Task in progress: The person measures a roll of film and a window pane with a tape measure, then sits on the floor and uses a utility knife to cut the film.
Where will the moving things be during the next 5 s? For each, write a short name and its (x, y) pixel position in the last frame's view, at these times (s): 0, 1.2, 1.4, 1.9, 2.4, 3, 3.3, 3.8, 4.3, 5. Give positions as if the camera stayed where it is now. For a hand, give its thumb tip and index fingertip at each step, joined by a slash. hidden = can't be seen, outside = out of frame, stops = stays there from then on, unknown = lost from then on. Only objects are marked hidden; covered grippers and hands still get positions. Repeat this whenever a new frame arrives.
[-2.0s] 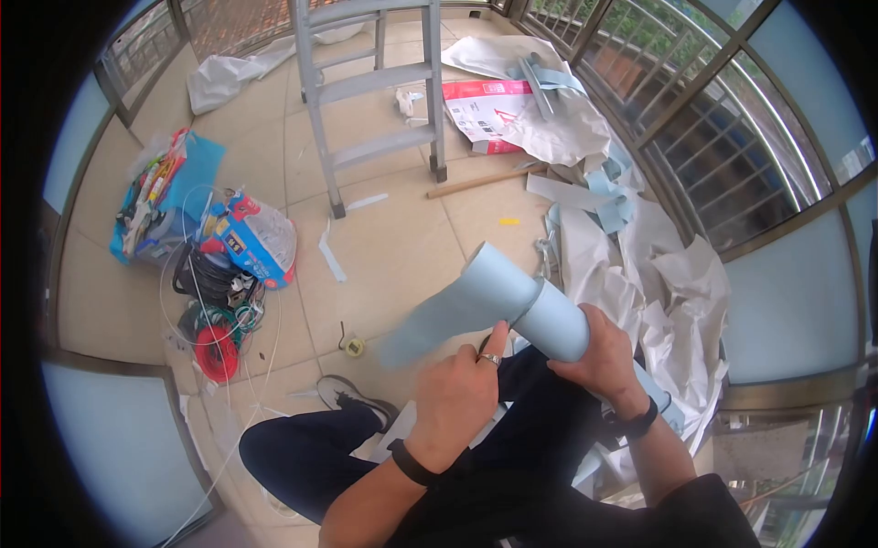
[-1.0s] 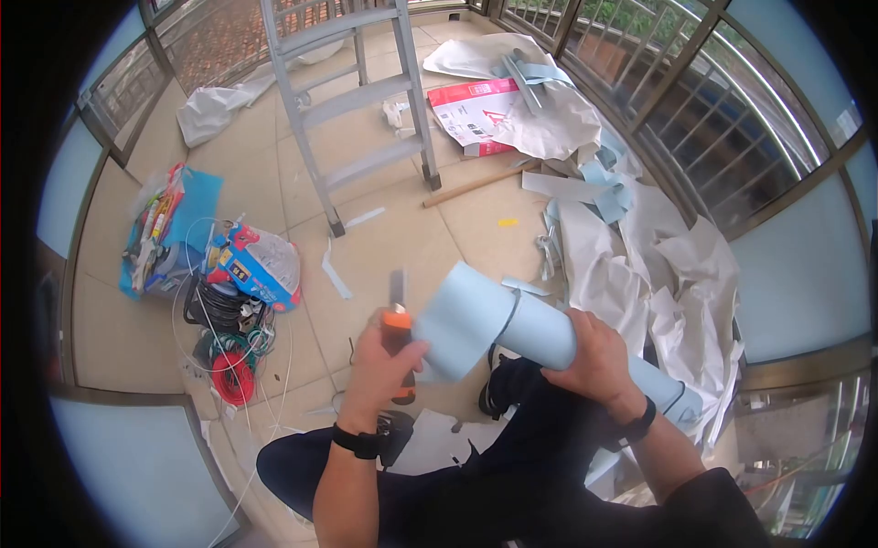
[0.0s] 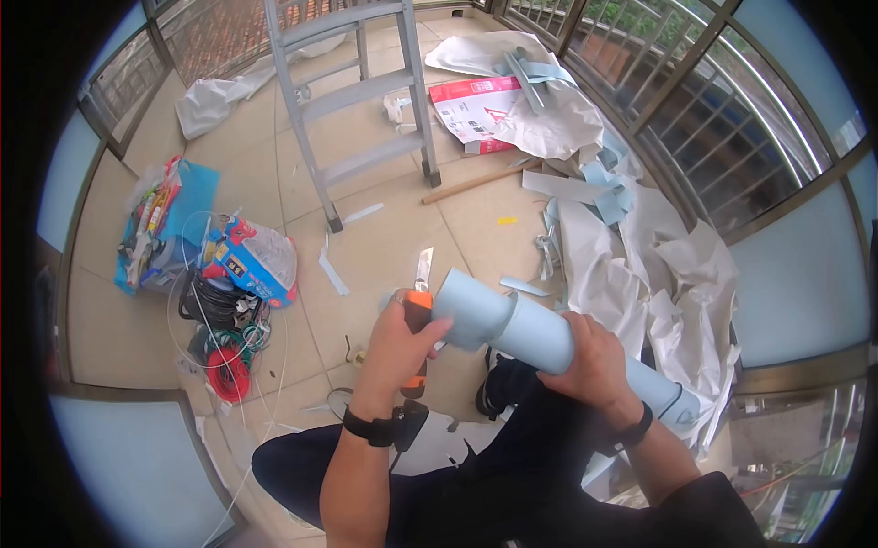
light blue film roll: (556, 344) (554, 329) (557, 327) (584, 348) (569, 345) (576, 342) (572, 344) (586, 345) (592, 339) (587, 345)
orange and black utility knife: (416, 318) (427, 282) (416, 244) (403, 241) (492, 354) (511, 348) (483, 354) (510, 351) (526, 342) (506, 349)
left hand: (448, 320)/(430, 306) (453, 306)/(430, 263) (417, 256)/(409, 229) (390, 262)/(393, 232) (489, 373)/(490, 347) (502, 361)/(506, 339) (481, 367)/(480, 351) (502, 360)/(502, 341) (519, 352)/(522, 330) (505, 355)/(506, 338)
right hand: (546, 369)/(562, 321) (553, 370)/(563, 310) (562, 368)/(566, 307) (601, 376)/(560, 328) (575, 384)/(562, 327) (585, 378)/(560, 329) (581, 377)/(557, 333) (603, 375)/(568, 339) (610, 366)/(573, 330) (604, 376)/(568, 339)

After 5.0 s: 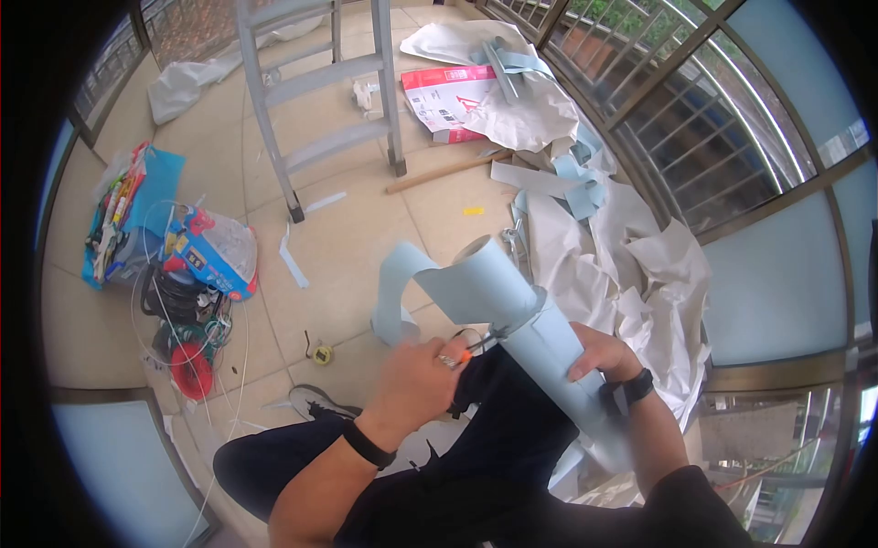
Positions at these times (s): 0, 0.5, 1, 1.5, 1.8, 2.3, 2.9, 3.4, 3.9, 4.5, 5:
light blue film roll: (551, 351) (556, 348) (562, 344) (559, 343) (563, 344) (559, 345) (559, 340) (555, 345) (549, 355) (531, 362) (536, 343)
orange and black utility knife: (462, 356) (474, 358) (495, 349) (493, 344) (423, 360) (485, 351) (481, 341) (423, 352) (406, 294) (386, 274) (396, 328)
left hand: (461, 362)/(462, 345) (461, 367)/(469, 343) (483, 358)/(493, 332) (477, 356)/(490, 327) (420, 367)/(422, 352) (470, 357)/(483, 335) (472, 347)/(480, 330) (431, 364)/(430, 344) (433, 322)/(428, 274) (414, 325)/(409, 265) (402, 342)/(382, 300)
right hand: (569, 385)/(531, 343) (580, 379)/(534, 335) (587, 379)/(539, 334) (584, 378)/(537, 335) (589, 379)/(542, 332) (585, 380)/(536, 335) (590, 377)/(538, 332) (584, 385)/(532, 339) (570, 393)/(527, 345) (535, 401)/(543, 340) (519, 368)/(554, 316)

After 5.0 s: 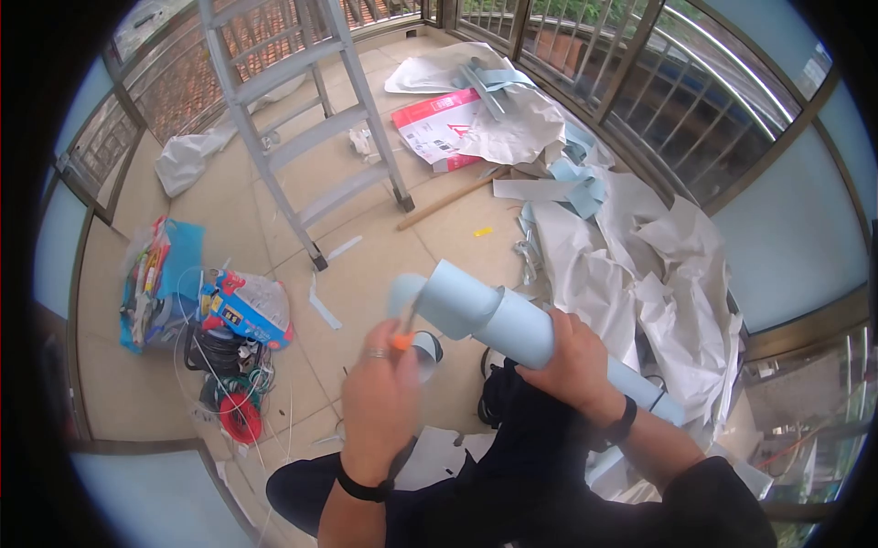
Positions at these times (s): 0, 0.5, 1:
orange and black utility knife: (401, 341) (457, 364) (440, 430)
left hand: (406, 351)/(387, 320) (459, 384)/(449, 365) (442, 428)/(432, 425)

